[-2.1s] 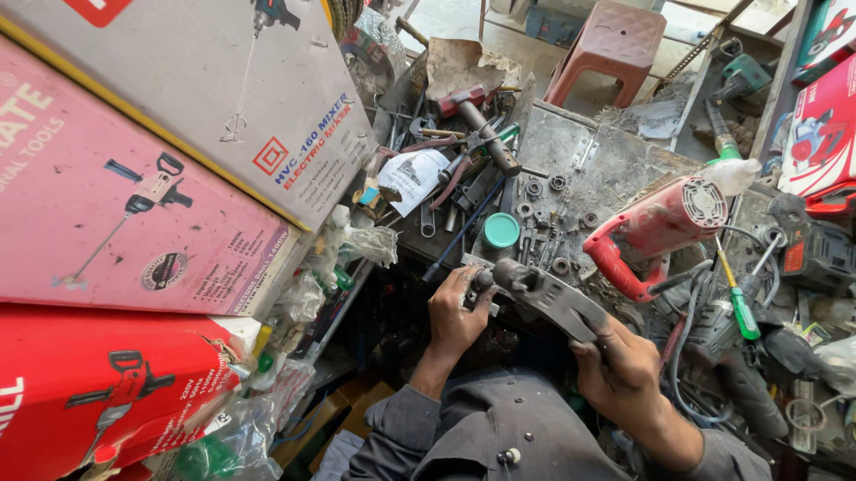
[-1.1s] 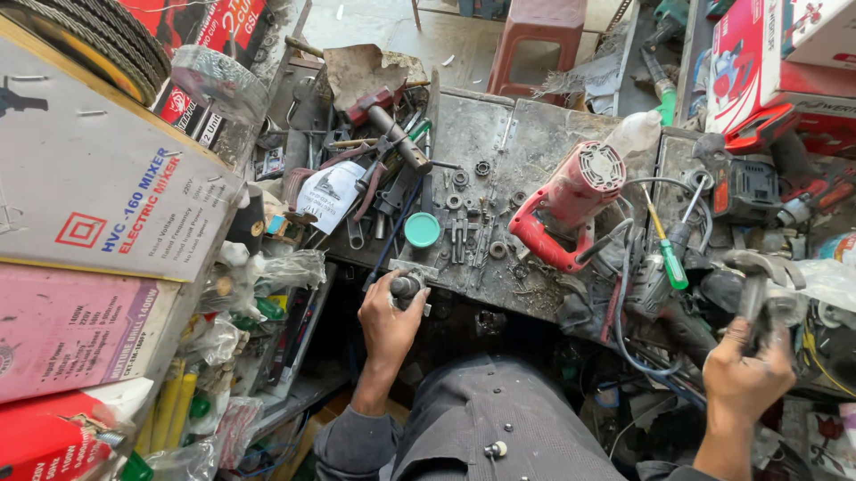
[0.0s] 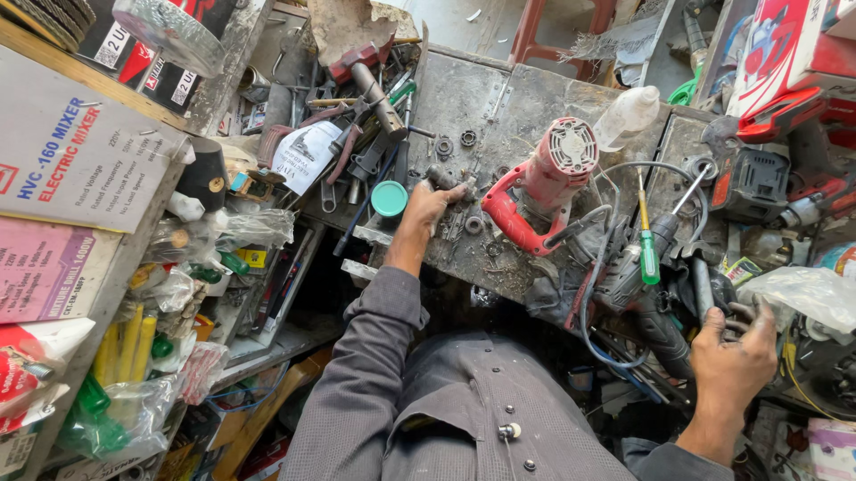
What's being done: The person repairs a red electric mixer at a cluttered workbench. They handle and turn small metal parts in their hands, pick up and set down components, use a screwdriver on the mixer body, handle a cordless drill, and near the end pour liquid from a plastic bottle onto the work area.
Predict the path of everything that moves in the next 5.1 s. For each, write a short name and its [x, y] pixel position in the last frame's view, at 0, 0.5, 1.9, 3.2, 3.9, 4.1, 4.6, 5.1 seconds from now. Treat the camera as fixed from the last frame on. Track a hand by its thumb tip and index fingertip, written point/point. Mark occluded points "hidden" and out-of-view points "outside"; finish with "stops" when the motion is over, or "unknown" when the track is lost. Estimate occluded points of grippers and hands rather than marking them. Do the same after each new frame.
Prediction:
steel claw hammer: [702, 289] [704, 308] stops
short metal spindle shaft: [440, 179] [455, 179] [443, 115] [444, 140] stops
dark gray rag: [551, 294] [551, 294] [551, 294] [557, 296] [567, 309] [571, 305] [573, 311] [542, 294]
left hand: [469, 183]/[463, 178] [479, 192]/[456, 184] [473, 133]/[472, 126] [551, 326]/[562, 301] [581, 315]/[585, 303] [591, 301]/[597, 292] [586, 287]/[592, 286] [553, 247]/[556, 219]
right hand: [714, 316]/[751, 307] [707, 312]/[744, 300] [628, 342]/[665, 329] [611, 334]/[629, 323] [562, 316]/[567, 307] [565, 314]/[568, 310] [563, 321]/[584, 319] [598, 315]/[622, 310]

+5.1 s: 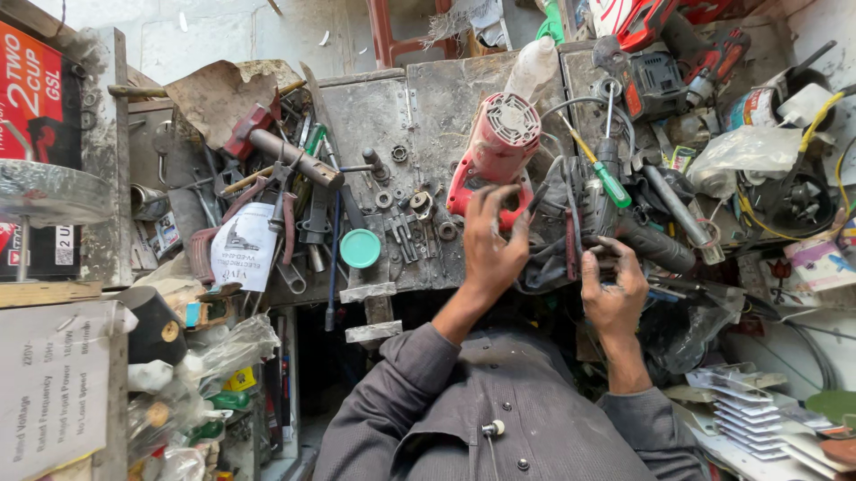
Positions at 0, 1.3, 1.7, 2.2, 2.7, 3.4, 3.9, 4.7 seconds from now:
red corded power tool: [496, 154] [488, 173] [489, 173] [494, 172] [495, 174] [486, 165] stops
green and yellow screwdriver: [595, 163] [561, 224] [559, 224] [572, 219] [572, 220] [579, 214] [576, 215] [581, 208]
left hand: [523, 215]/[514, 188] [507, 188]/[486, 117] [502, 186]/[489, 116] [511, 184]/[495, 113] [512, 187]/[497, 115] [560, 219]/[547, 214] [567, 197]/[572, 197] [578, 189]/[577, 189]
right hand: [586, 253]/[602, 238] [595, 253]/[582, 248] [587, 250]/[577, 245] [599, 242]/[589, 234] [596, 250]/[583, 237] [604, 241]/[612, 225] [607, 234]/[592, 234] [612, 245]/[617, 220]

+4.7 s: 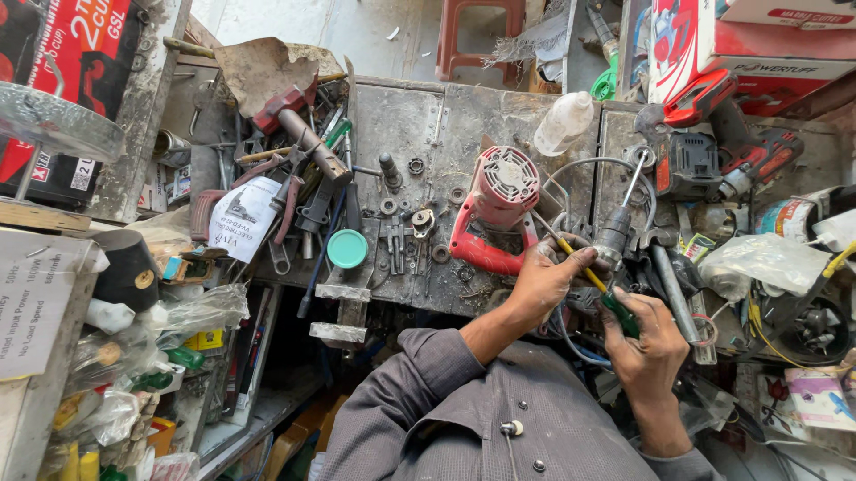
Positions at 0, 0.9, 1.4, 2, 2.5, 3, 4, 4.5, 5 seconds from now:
green and yellow screwdriver: [586, 270] [585, 272] [580, 273] [573, 269] [581, 276] [602, 282] [536, 195] [535, 211] [579, 230]
left hand: [590, 249]/[589, 249] [581, 248]/[581, 244] [571, 242]/[575, 235] [523, 219]/[533, 210] [524, 209]/[535, 208] [524, 210]/[536, 205] [522, 228]/[520, 227] [521, 233]/[523, 229] [479, 200]/[479, 199]
right hand: [608, 315]/[620, 292] [600, 309]/[612, 294] [592, 305]/[605, 286] [590, 301]/[597, 289] [596, 308]/[606, 292] [617, 312]/[617, 301] [527, 214]/[538, 203] [534, 241]/[540, 231] [551, 259]/[557, 247]

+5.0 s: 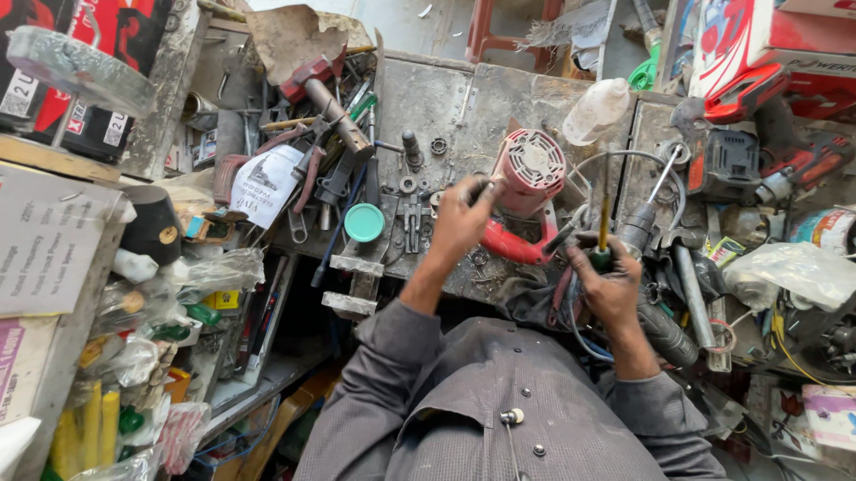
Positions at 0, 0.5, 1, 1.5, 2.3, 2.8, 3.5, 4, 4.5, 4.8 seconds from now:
green and yellow screwdriver: [603, 224] [626, 242] [575, 229] [585, 228] [625, 278] [635, 266] [681, 263] [673, 252] [639, 260] [629, 260]
red-handled pliers: [562, 287] [562, 287] [562, 287] [562, 287] [562, 287] [557, 284] [594, 272] [566, 256] [340, 171] [263, 151]
gray electric drill: [630, 254] [630, 254] [630, 254] [630, 254] [630, 254] [630, 254] [654, 267] [620, 259] stops
left hand: [502, 186]/[502, 184] [446, 164]/[450, 158] [550, 177]/[554, 129] [539, 184]/[527, 133] [530, 216]/[491, 152] [558, 295]/[551, 283] [582, 292]/[577, 281] [564, 267]/[539, 265] [330, 209]/[317, 184] [274, 184]/[253, 178]
right hand: [570, 252]/[577, 240] [593, 266]/[597, 259] [540, 265]/[562, 264] [554, 256]/[574, 255] [610, 321]/[646, 302] [623, 307]/[654, 290] [621, 297]/[680, 283] [616, 291]/[675, 279] [613, 299]/[651, 286] [608, 303]/[644, 286]

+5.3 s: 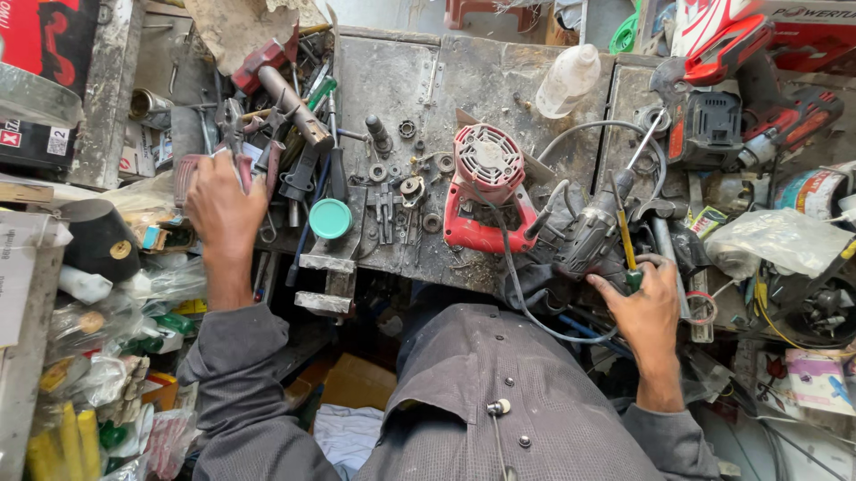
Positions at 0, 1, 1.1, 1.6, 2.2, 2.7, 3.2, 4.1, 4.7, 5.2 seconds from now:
red corded power tool: [487, 184] [510, 174] [514, 175] [527, 175] [522, 162] [516, 166] [515, 156] [505, 140] [512, 137] [515, 136]
green and yellow screwdriver: [626, 240] [616, 138] [612, 120] [577, 95] [576, 111] [585, 230] [596, 226] [643, 219] [562, 253] [547, 257]
red-handled pliers: [235, 154] [237, 172] stops
gray electric drill: [590, 238] [617, 210] stops
left hand: [269, 174]/[237, 155] [528, 164]/[485, 119] [534, 158]/[484, 124] [537, 181]/[511, 135] [528, 162]/[522, 137] [530, 166]/[519, 138] [518, 143]/[506, 129] [517, 124]/[495, 112] [512, 205]/[541, 127] [521, 193]/[545, 123]
right hand: [593, 279]/[633, 266] [562, 172]/[571, 187] [561, 155]/[568, 164] [546, 140]/[553, 141] [562, 158]/[581, 150] [573, 272]/[606, 261] [577, 261]/[610, 249] [625, 253]/[666, 234] [563, 294]/[561, 289] [567, 291]/[536, 296]

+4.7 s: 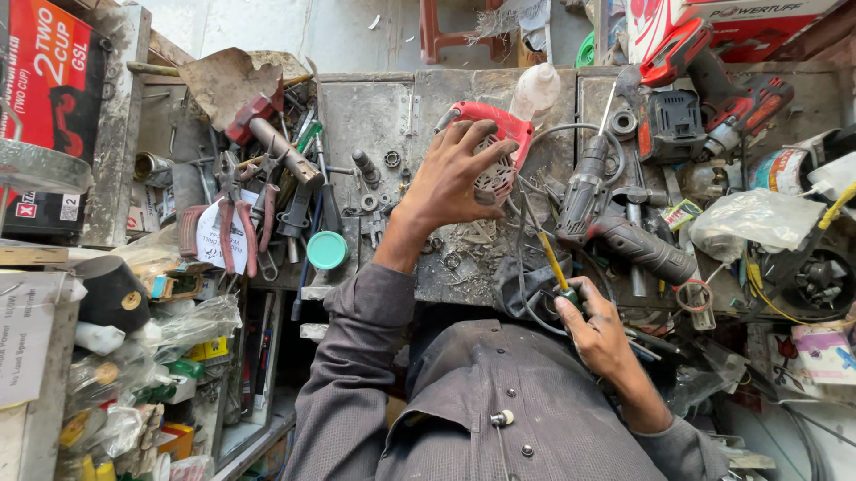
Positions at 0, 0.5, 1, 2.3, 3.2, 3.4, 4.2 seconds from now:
left hand: [496, 218]/[511, 143] [504, 206]/[514, 139] [507, 207]/[518, 139] [514, 205]/[520, 119] [557, 248]/[563, 242] [559, 242]/[560, 238] [552, 241]/[559, 233]
right hand: [559, 299]/[557, 294] [563, 295]/[535, 305] [580, 288]/[552, 306] [583, 292]/[576, 277] [576, 299]/[575, 286] [572, 306]/[591, 290] [580, 292]/[563, 299]

